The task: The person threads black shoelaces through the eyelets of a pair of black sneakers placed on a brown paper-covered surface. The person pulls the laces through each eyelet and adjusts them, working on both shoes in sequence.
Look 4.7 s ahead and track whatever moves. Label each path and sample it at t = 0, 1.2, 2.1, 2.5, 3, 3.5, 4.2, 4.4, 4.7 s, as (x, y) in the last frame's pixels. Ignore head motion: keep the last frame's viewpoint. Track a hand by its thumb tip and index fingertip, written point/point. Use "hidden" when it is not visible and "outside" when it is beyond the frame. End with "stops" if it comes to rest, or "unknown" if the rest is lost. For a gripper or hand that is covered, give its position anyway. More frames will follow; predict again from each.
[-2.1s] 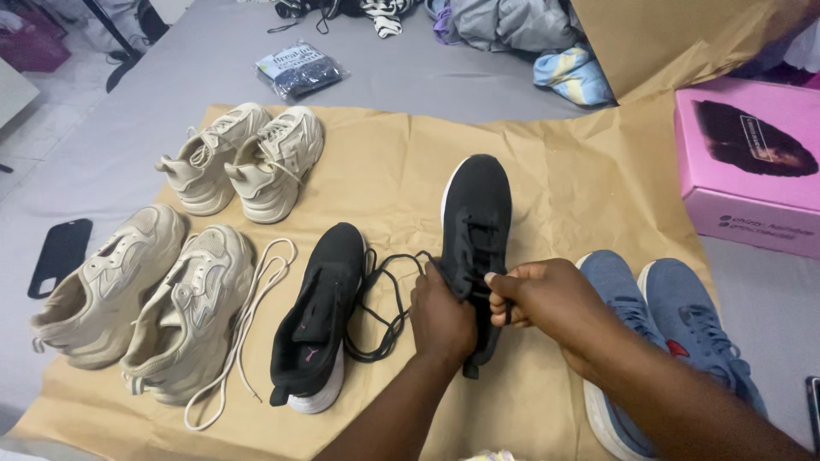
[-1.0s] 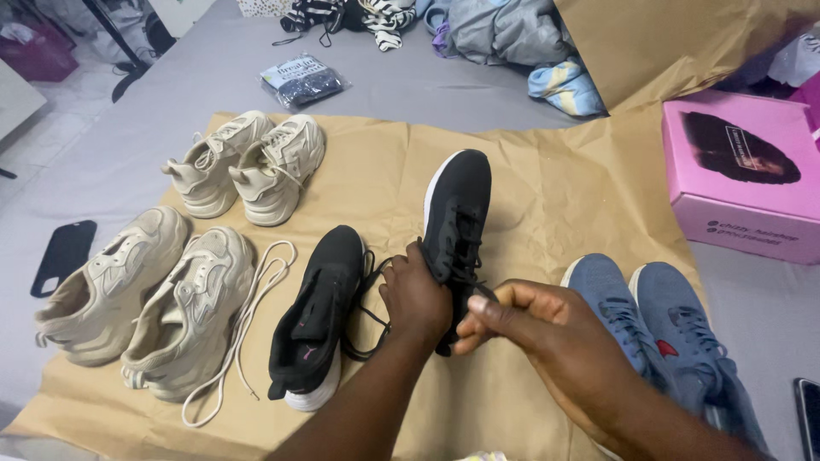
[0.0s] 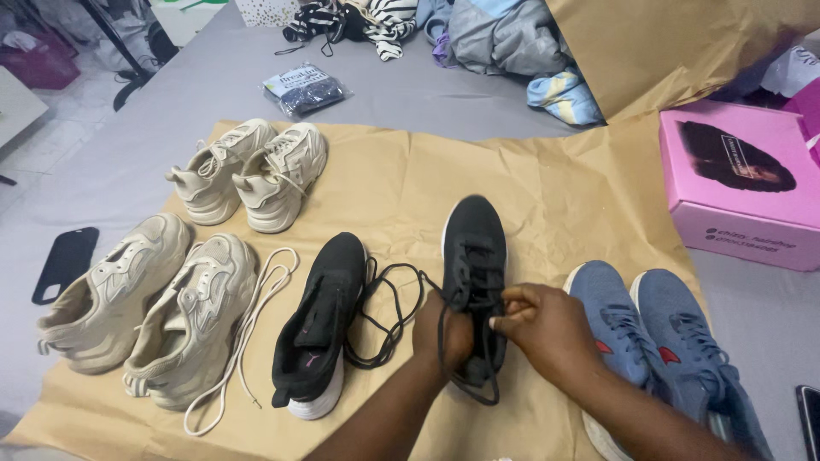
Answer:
black sneaker: (474, 284) (465, 308) (464, 311) (462, 307) (465, 327) (456, 326) (459, 323) (461, 321) (466, 318)
black shoelace: (477, 301) (469, 321) (477, 323) (481, 323) (453, 317) (457, 316) (452, 308) (464, 308) (462, 305)
left hand: (461, 311)/(447, 305) (473, 337)/(437, 322) (477, 314)/(472, 334) (485, 335)/(482, 337) (417, 286)/(424, 292) (450, 340)/(424, 327) (431, 331)/(421, 317) (437, 329)/(423, 316) (450, 330)/(436, 321)
right hand: (493, 319)/(504, 298) (491, 346)/(500, 333) (488, 349)/(501, 340) (495, 346)/(499, 340) (491, 343)/(497, 341) (475, 350)/(478, 307) (464, 318)/(466, 316) (498, 301)/(491, 298) (466, 338)/(473, 332)

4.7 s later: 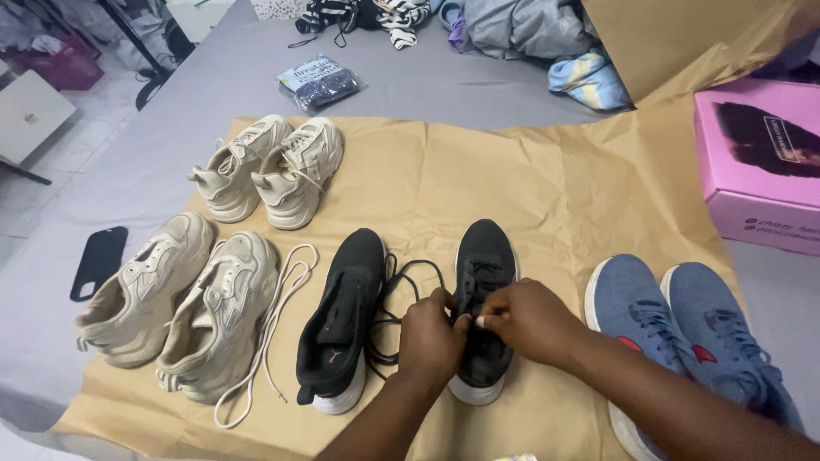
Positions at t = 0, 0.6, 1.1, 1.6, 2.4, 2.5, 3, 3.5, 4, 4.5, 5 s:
black sneaker: (483, 307) (488, 307) (489, 311) (488, 301) (489, 300) (489, 300) (493, 297) (494, 295) (496, 294) (495, 293) (491, 305)
black shoelace: (478, 295) (498, 297) (482, 293) (476, 302) (479, 301) (479, 300) (492, 289) (490, 292) (493, 293) (499, 290) (519, 322)
left hand: (466, 320)/(452, 311) (455, 310)/(440, 298) (464, 317)/(454, 292) (465, 319)/(453, 297) (467, 313)/(462, 304) (469, 312)/(458, 301) (453, 298)/(458, 288) (466, 304)/(467, 304) (480, 304)/(472, 308) (495, 308)/(478, 306) (470, 298)/(462, 292)
right hand: (484, 327)/(491, 321) (576, 286)/(558, 295) (507, 304)/(498, 289) (477, 316)/(474, 321) (479, 319)/(477, 322) (481, 322)/(481, 327) (480, 327)/(482, 325) (481, 313)/(483, 314) (489, 316)/(488, 319) (500, 318)/(501, 319) (577, 288)/(570, 289)

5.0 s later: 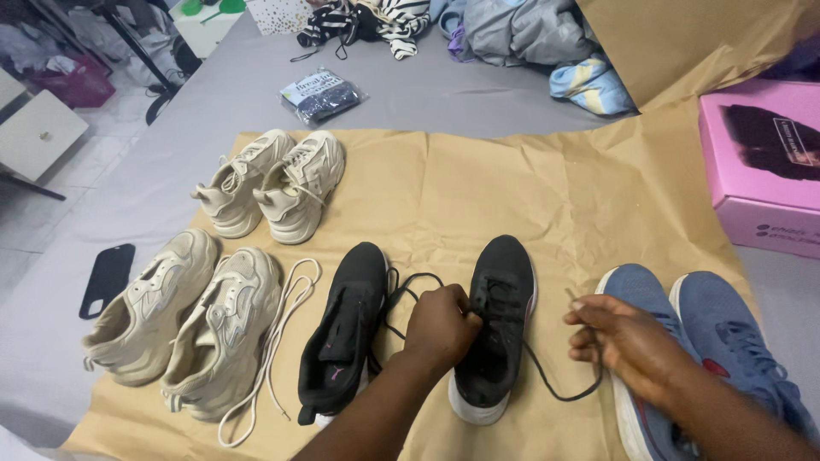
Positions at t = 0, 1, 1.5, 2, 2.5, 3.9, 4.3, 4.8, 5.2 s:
black sneaker: (493, 327) (494, 331) (509, 301) (499, 286) (497, 325) (489, 337) (489, 337) (488, 337) (479, 342)
black shoelace: (524, 343) (498, 307) (504, 288) (498, 259) (492, 294) (485, 315) (486, 312) (498, 316) (461, 317)
left hand: (472, 319)/(464, 313) (478, 333)/(461, 319) (477, 313)/(468, 317) (481, 287)/(469, 302) (477, 312)/(465, 332) (470, 332)/(465, 323) (465, 327)/(463, 318) (467, 326)/(460, 322) (451, 324)/(449, 322)
right hand: (583, 308)/(576, 309) (507, 320)/(514, 319) (499, 336)/(520, 293) (521, 314)/(538, 283) (522, 343)/(526, 304) (495, 335)/(495, 316) (484, 325)/(487, 332) (524, 317)/(526, 311) (465, 331)/(463, 323)

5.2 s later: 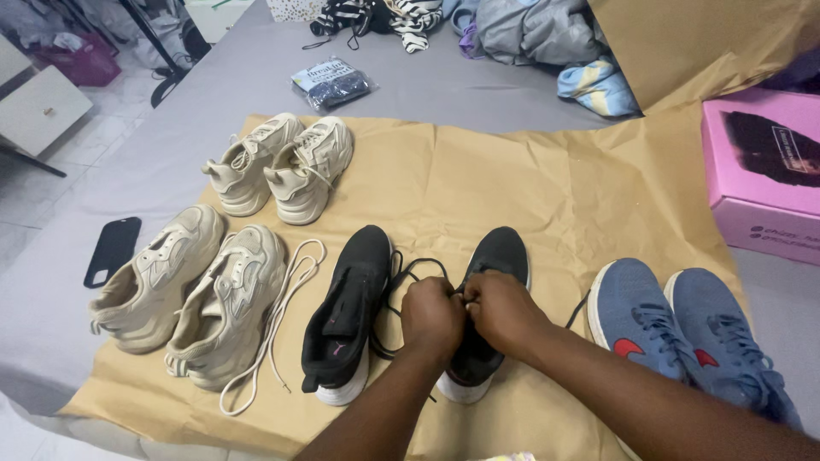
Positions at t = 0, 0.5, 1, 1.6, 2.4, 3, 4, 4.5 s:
black sneaker: (483, 318) (477, 315) (480, 314) (483, 314) (475, 313) (483, 314) (489, 311) (496, 304)
black shoelace: (466, 295) (472, 290) (501, 304) (480, 286) (476, 291) (486, 288) (495, 283) (501, 280)
left hand: (457, 300)/(455, 299) (453, 296)/(447, 296) (446, 294)/(441, 297) (461, 303)/(457, 303) (429, 297)/(426, 296) (458, 307)/(456, 288) (458, 282)/(466, 270) (505, 309)/(508, 307)
right hand: (470, 307)/(468, 300) (475, 313)/(484, 313) (578, 317)/(578, 326) (470, 313)/(463, 302) (518, 307)/(521, 325) (493, 325)/(519, 324) (518, 322)/(524, 329) (517, 322)/(520, 327)

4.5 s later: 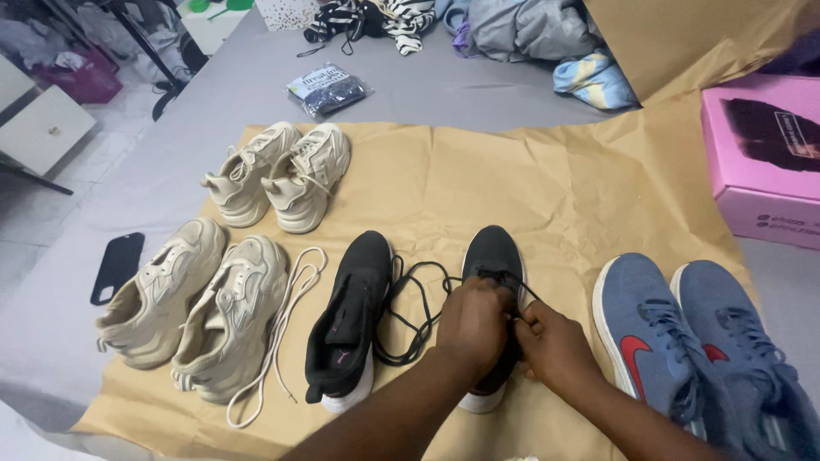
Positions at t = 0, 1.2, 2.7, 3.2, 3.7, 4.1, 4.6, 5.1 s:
black sneaker: (493, 307) (494, 304) (486, 317) (478, 313) (480, 317) (481, 313) stops
black shoelace: (496, 283) (496, 280) (478, 290) (476, 287) (476, 288) (509, 301) (496, 294) (486, 291)
left hand: (502, 313)/(505, 310) (505, 317)/(504, 305) (435, 301)/(437, 301) (411, 303)/(390, 285) (454, 318)/(445, 318) (453, 319)/(442, 311) (478, 319)/(479, 296) (479, 325)/(488, 310)
right hand: (516, 325)/(520, 329) (519, 325)/(518, 328) (517, 319)/(515, 327) (498, 323)/(494, 292) (495, 278)/(492, 277) (616, 275)/(611, 282) (506, 299)/(504, 292) (500, 319)/(496, 304)

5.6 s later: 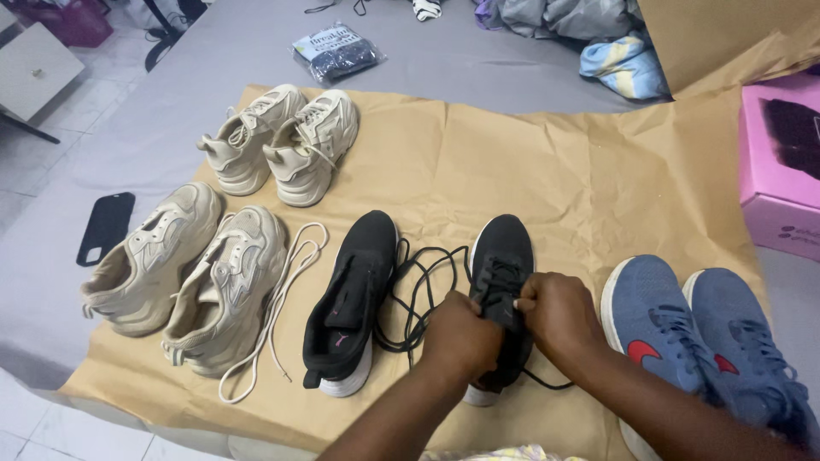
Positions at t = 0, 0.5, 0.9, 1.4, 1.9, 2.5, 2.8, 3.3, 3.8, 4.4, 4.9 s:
black shoelace: (502, 284) (509, 286) (511, 282) (529, 322) (504, 288) (507, 302) (521, 309) (518, 315) (537, 358) (504, 290) (516, 328)
left hand: (488, 333)/(478, 324) (490, 292)/(497, 301) (487, 294)/(490, 310) (471, 280)/(483, 289) (480, 286)/(497, 299) (472, 287)/(501, 303) (466, 278)/(490, 292) (469, 283)/(493, 299) (468, 285)/(487, 293) (521, 317)/(513, 330) (516, 322)/(464, 277)
right hand: (520, 304)/(528, 305) (540, 307)/(534, 304) (555, 282)/(547, 280) (627, 438)/(617, 420) (509, 321)/(515, 306) (519, 345)/(528, 339) (534, 361)/(542, 373) (519, 356)/(524, 375) (609, 402)/(612, 403) (512, 296)/(513, 298) (510, 310)/(513, 306)

